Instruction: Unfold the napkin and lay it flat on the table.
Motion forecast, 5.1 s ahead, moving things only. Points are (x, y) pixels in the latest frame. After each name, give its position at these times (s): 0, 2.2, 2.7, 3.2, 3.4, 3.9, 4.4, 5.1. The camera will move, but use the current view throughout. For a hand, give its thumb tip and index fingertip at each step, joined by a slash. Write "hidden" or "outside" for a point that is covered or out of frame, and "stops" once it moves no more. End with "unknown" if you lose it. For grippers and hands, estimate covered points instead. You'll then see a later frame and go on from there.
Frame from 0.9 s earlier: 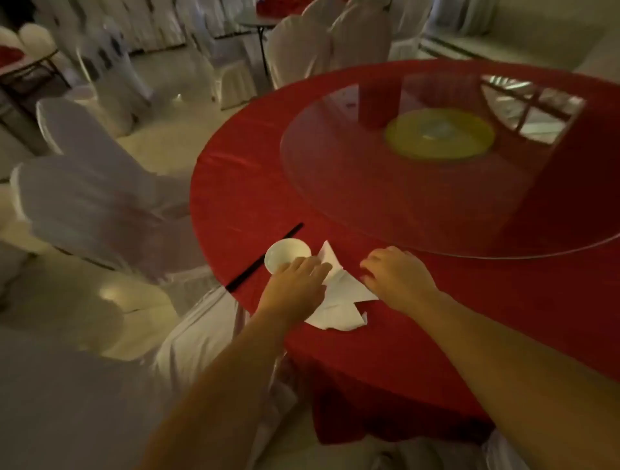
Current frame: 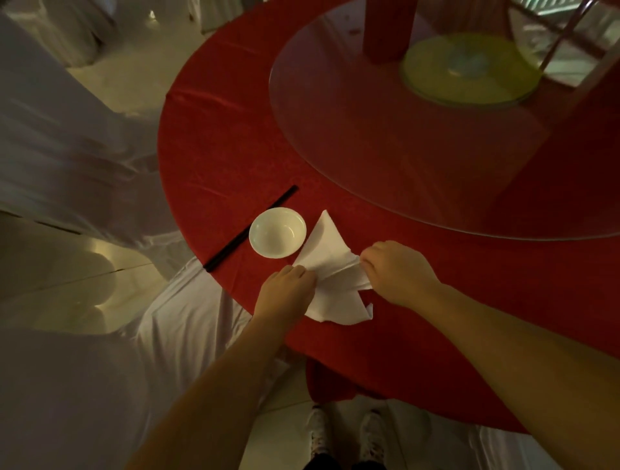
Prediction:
white cloth napkin: (334, 274) hidden (527, 308) (453, 278) stops

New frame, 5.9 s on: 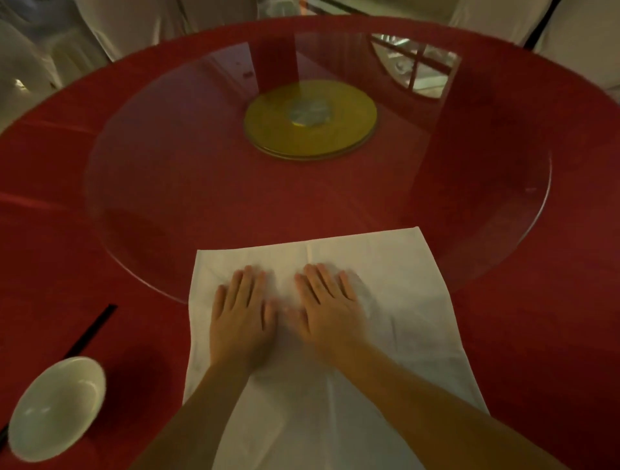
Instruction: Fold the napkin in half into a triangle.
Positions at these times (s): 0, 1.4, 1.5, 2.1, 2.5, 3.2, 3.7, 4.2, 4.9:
white cloth napkin: (327, 363) (323, 352) (323, 353) (326, 395) (350, 426) (381, 435) (383, 433) (387, 438) outside
left hand: (270, 299)/(255, 268) (195, 310)/(193, 310) (198, 310)/(198, 313) (207, 338)/(205, 338) (312, 459)/(307, 463) outside outside outside outside
right hand: (293, 304)/(303, 277) (200, 248)/(196, 243) (199, 247)/(197, 249) (287, 301)/(282, 311) (415, 449)/(414, 431) outside outside outside outside

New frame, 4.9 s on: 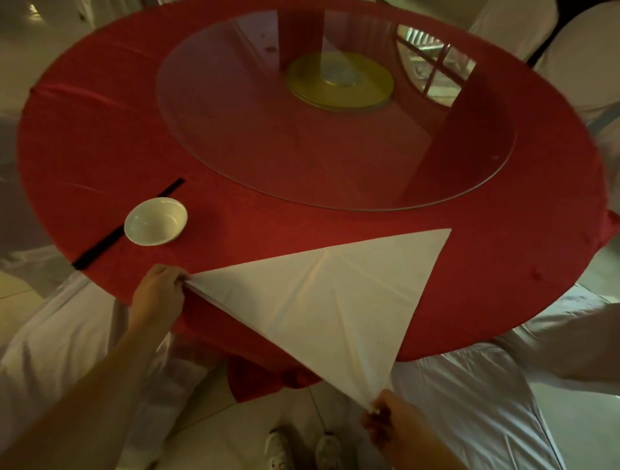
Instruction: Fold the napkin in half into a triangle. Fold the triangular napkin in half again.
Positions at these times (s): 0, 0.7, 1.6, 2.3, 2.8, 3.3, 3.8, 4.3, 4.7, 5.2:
white cloth napkin: (339, 298) (337, 296) (337, 296) (343, 296) (340, 297) (380, 281) (386, 287) (386, 296) (385, 302) (384, 292)
left hand: (175, 280)/(185, 277) (318, 282)/(303, 252) (236, 269)/(195, 260) (206, 264)/(194, 278) (206, 234)/(208, 238) (400, 157)/(395, 164) (447, 223)/(446, 218) (456, 229)/(453, 230) (458, 229)/(447, 222) (372, 297)/(361, 271)
right hand: (371, 409)/(369, 416) (309, 269)/(308, 253) (405, 230)/(429, 211) (395, 352)/(407, 351) (360, 384)/(375, 368) (367, 403)/(369, 396) (386, 382)/(380, 386) (355, 404)/(368, 405) (369, 390)/(377, 391) (404, 329)/(395, 322)

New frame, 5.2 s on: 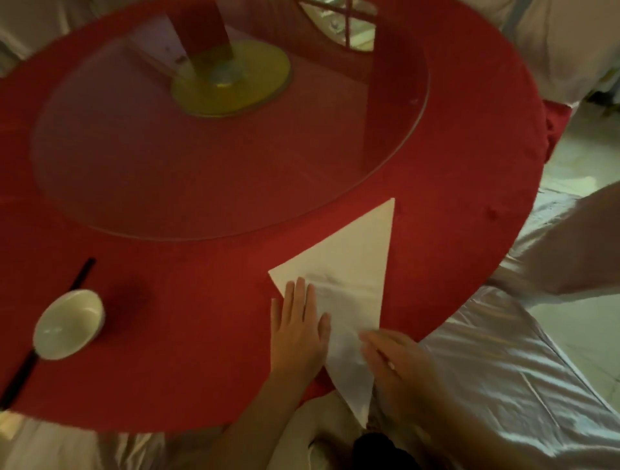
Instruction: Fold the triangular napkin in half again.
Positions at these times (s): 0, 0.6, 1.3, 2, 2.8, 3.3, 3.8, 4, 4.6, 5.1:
white cloth napkin: (344, 296) (344, 296) (344, 296) (341, 293) (317, 280) (317, 280) (317, 280) (328, 278) (306, 288) (273, 305)
left hand: (327, 313)/(309, 286) (315, 281)/(290, 260) (321, 281)/(283, 261) (317, 334)/(315, 343) (305, 306)/(277, 290) (286, 336)/(248, 324) (362, 318)/(335, 301) (378, 317)/(346, 293) (334, 294)/(326, 283) (248, 327)/(261, 323)
right hand: (362, 345)/(355, 335) (312, 281)/(307, 258) (356, 234)/(354, 205) (325, 246)/(328, 243) (280, 305)/(262, 287) (284, 266)/(280, 235) (408, 254)/(416, 242) (421, 266)/(434, 268) (360, 268)/(355, 248) (246, 352)/(225, 306)

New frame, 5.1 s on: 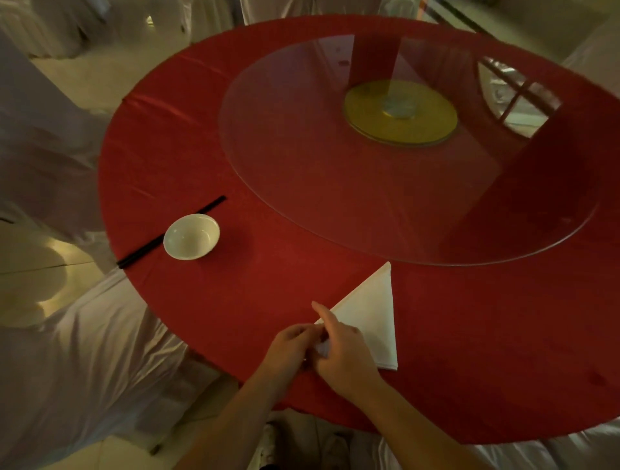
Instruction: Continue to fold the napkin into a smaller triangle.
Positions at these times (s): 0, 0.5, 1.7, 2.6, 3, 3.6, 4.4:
white cloth napkin: (360, 328) (354, 323) (358, 323) (358, 323) (358, 323) (358, 323) (344, 330)
left hand: (320, 327)/(330, 331) (301, 334)/(306, 334) (393, 299)/(395, 274) (383, 323)/(376, 294) (335, 358)/(309, 324) (356, 360)/(331, 331) (375, 351)/(384, 348)
right hand: (309, 346)/(313, 300) (367, 340)/(366, 323) (367, 347)/(381, 322) (393, 348)/(392, 321) (352, 293)/(375, 269) (375, 290)/(392, 265) (367, 323)/(369, 315)

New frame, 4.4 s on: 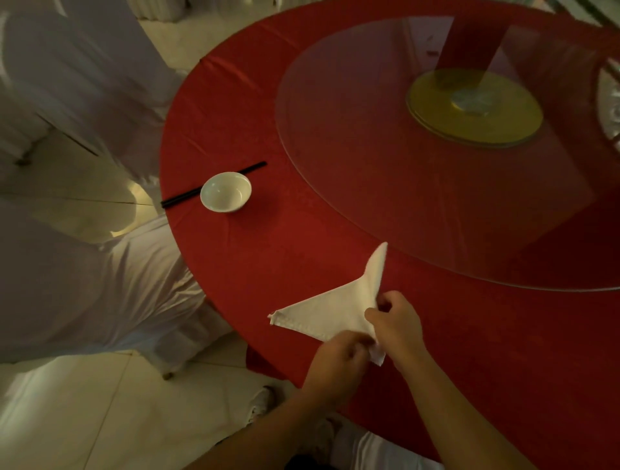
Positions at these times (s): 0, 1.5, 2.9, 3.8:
white cloth napkin: (341, 310) (327, 323) (335, 331) (270, 262)
left hand: (367, 340)/(378, 340) (360, 334)/(349, 287) (341, 373)/(328, 360) (237, 283)/(239, 283)
right hand: (369, 313)/(373, 305) (350, 387)/(364, 352) (307, 322)/(307, 306) (283, 244)/(273, 243)

